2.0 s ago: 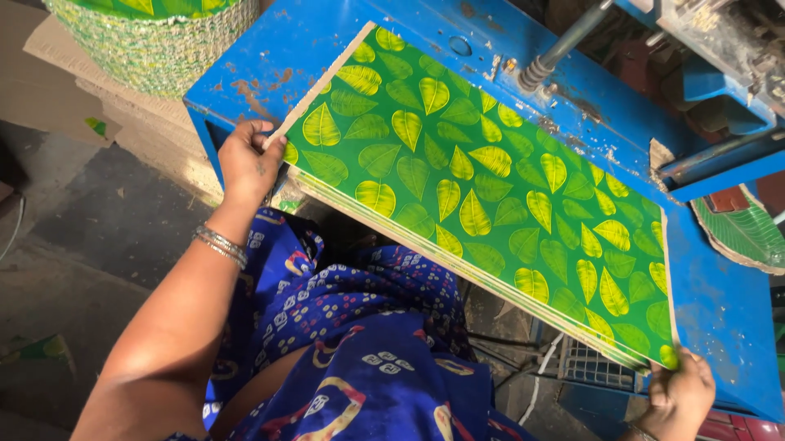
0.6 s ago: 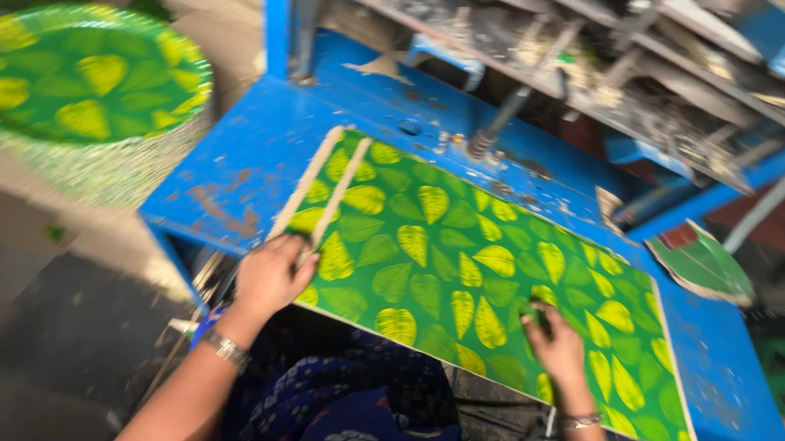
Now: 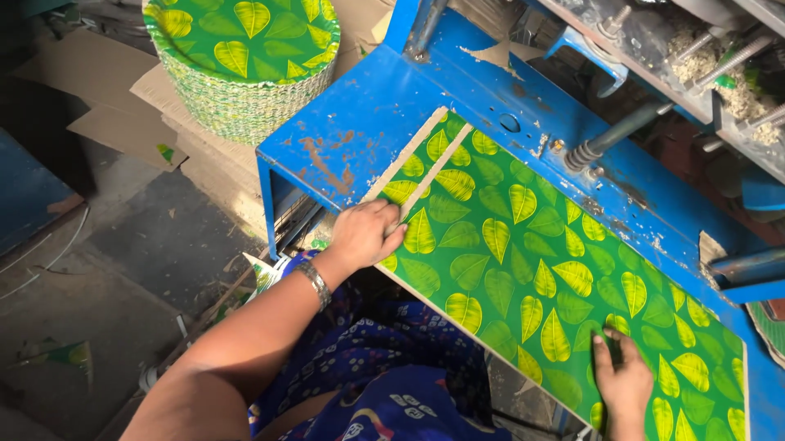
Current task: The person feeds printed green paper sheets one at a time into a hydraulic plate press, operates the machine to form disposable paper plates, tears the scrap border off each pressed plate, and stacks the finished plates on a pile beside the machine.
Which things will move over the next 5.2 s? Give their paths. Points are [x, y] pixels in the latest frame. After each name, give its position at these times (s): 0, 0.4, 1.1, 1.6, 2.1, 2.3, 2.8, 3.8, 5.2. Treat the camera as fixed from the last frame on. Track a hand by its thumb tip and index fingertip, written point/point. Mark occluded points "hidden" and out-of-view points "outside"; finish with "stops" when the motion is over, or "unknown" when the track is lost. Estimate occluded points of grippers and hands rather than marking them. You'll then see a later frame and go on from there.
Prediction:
green leaf-print paper sheet: [552, 292] [551, 289] [517, 270] [530, 275] [521, 276] [524, 281] [526, 272] [569, 272] [569, 272]
left hand: [403, 227]/[393, 222] [399, 225]/[390, 217] [343, 205]/[339, 205] unknown
right hand: [597, 340]/[609, 331] [588, 332]/[601, 322] [582, 335]/[595, 328] [582, 338]/[597, 331] [576, 331]/[589, 324] [573, 332]/[586, 325] [571, 326]/[585, 319] [680, 275]/[681, 268] outside

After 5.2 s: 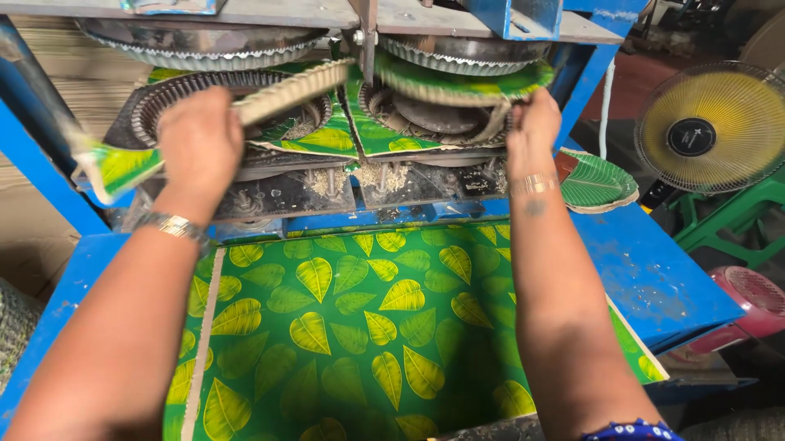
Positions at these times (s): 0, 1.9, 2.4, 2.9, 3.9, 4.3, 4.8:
green leaf-print paper plate: [464, 81] hidden hidden outside stops
bunch of torn paper border scraps: [380, 137] [385, 149] [259, 370] [230, 259] outside outside [120, 326]
right hand: [536, 87]/[531, 87] [406, 161]/[404, 157] [288, 369]/[284, 363] [240, 263]/[221, 243] outside outside [121, 316]/[146, 256]

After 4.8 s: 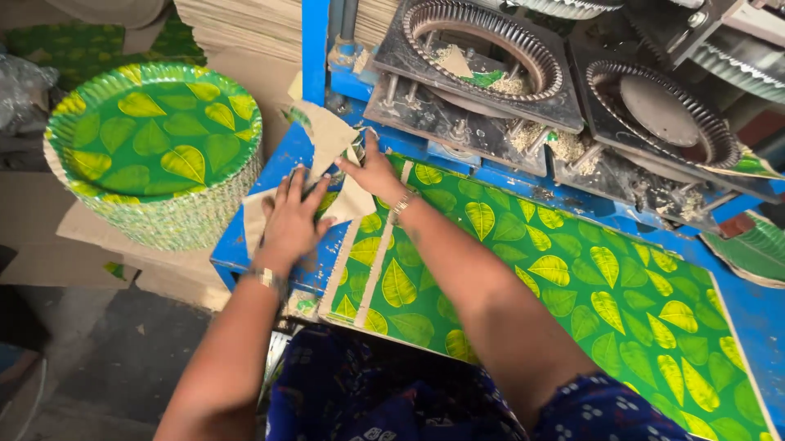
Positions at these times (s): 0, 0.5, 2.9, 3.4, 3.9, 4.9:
green leaf-print paper sheet: [552, 288] [587, 297] hidden [530, 60] [623, 64] [621, 68]
bunch of torn paper border scraps: [313, 172] [334, 168] stops
small triangular paper scrap: [751, 164] [751, 164] [725, 152] [569, 179] [555, 232] [555, 232]
left hand: [330, 220]/[322, 176] [400, 324]/[392, 274] unknown
right hand: [339, 163]/[368, 130] [676, 362]/[707, 354] [703, 168]/[711, 180] [563, 228]/[571, 226] [775, 201]/[769, 203] [783, 209]/[769, 199]

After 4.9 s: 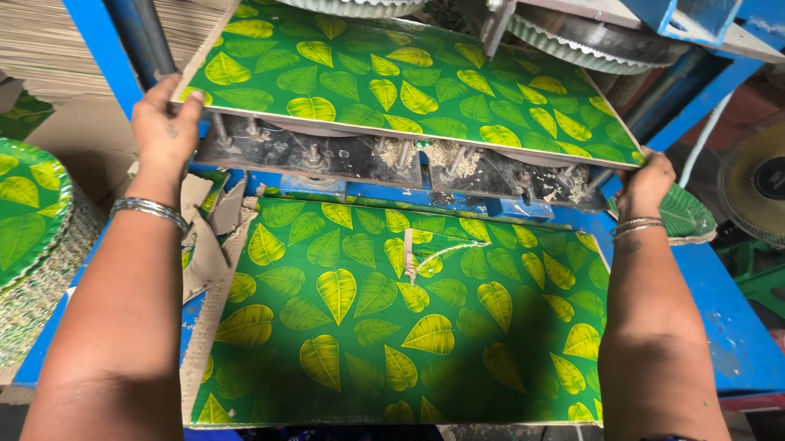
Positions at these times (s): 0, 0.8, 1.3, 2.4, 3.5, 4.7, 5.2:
green leaf-print paper sheet: [411, 86] [411, 64] [458, 49] hidden hidden hidden hidden
green leaf-print paper sheet: [405, 312] [405, 312] [405, 312] [405, 312] [415, 316] [444, 342] [447, 338]
bunch of torn paper border scraps: [211, 233] [211, 233] [211, 233] [229, 187] hidden hidden hidden
left hand: [198, 96]/[180, 78] [178, 72]/[157, 50] unknown
right hand: [656, 152]/[641, 146] [676, 133]/[662, 126] [675, 133]/[698, 119] [243, 248]/[212, 228] [619, 341]/[641, 320] [705, 407]/[715, 395] outside/[714, 440]

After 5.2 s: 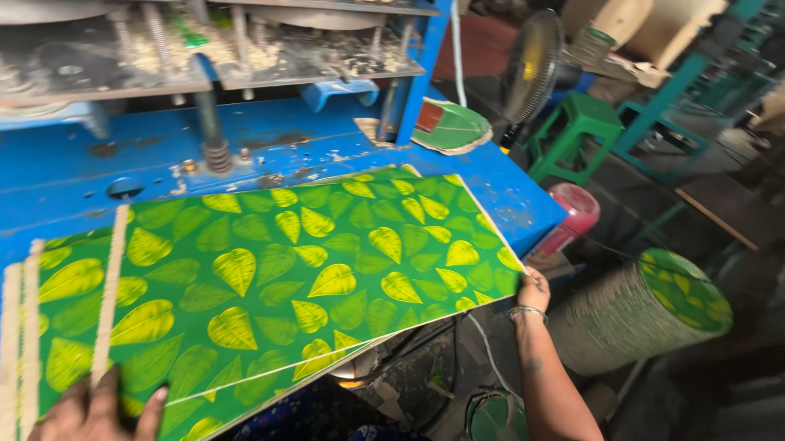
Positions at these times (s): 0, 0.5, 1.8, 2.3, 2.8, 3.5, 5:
green leaf-print paper sheet: [313, 276] [304, 276] [297, 279] [293, 278] [294, 280] [298, 278] [306, 261]
left hand: [160, 394]/[106, 369] [122, 383]/[84, 382] [105, 390]/[84, 389] [99, 391]/[76, 392] [101, 390]/[74, 386] [97, 390]/[75, 388] [78, 80]/[88, 74]
right hand: [527, 272]/[528, 267] [510, 250]/[515, 248] [370, 255]/[376, 238] [369, 255]/[374, 239] [370, 254]/[375, 238] [368, 253]/[374, 238] [315, 116]/[312, 100]

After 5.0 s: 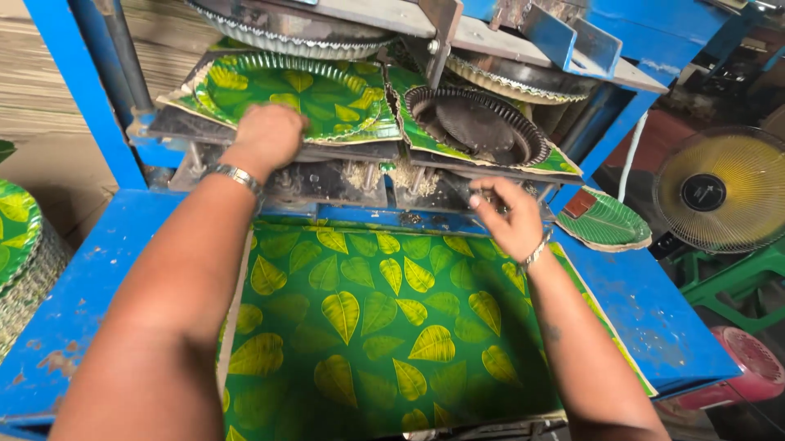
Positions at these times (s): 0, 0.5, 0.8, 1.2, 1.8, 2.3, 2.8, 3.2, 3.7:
green leaf-print paper plate: [292, 96] [300, 81] [303, 91] [285, 115] [254, 220] [334, 344] [142, 318] outside outside
green leaf-print paper plate: [515, 83] [522, 77] [520, 75] [515, 81] [462, 286] [357, 353] [100, 361] outside outside
curved paper border scrap: [368, 126] [368, 126] [360, 146] [352, 183] [148, 402] outside [225, 396] [191, 313] [156, 255]
left hand: [295, 130]/[303, 125] [303, 110]/[306, 113] [293, 116]/[292, 104] [267, 176]/[277, 164] [203, 370]/[212, 354] outside/[370, 417] [147, 401]/[102, 372] outside outside
right hand: [475, 202]/[476, 186] [573, 105]/[558, 112] [572, 96]/[568, 96] [567, 102]/[563, 101] [594, 296]/[578, 278] [455, 289]/[436, 278] [297, 387]/[287, 311] [194, 382]/[203, 372] [170, 361]/[185, 297]

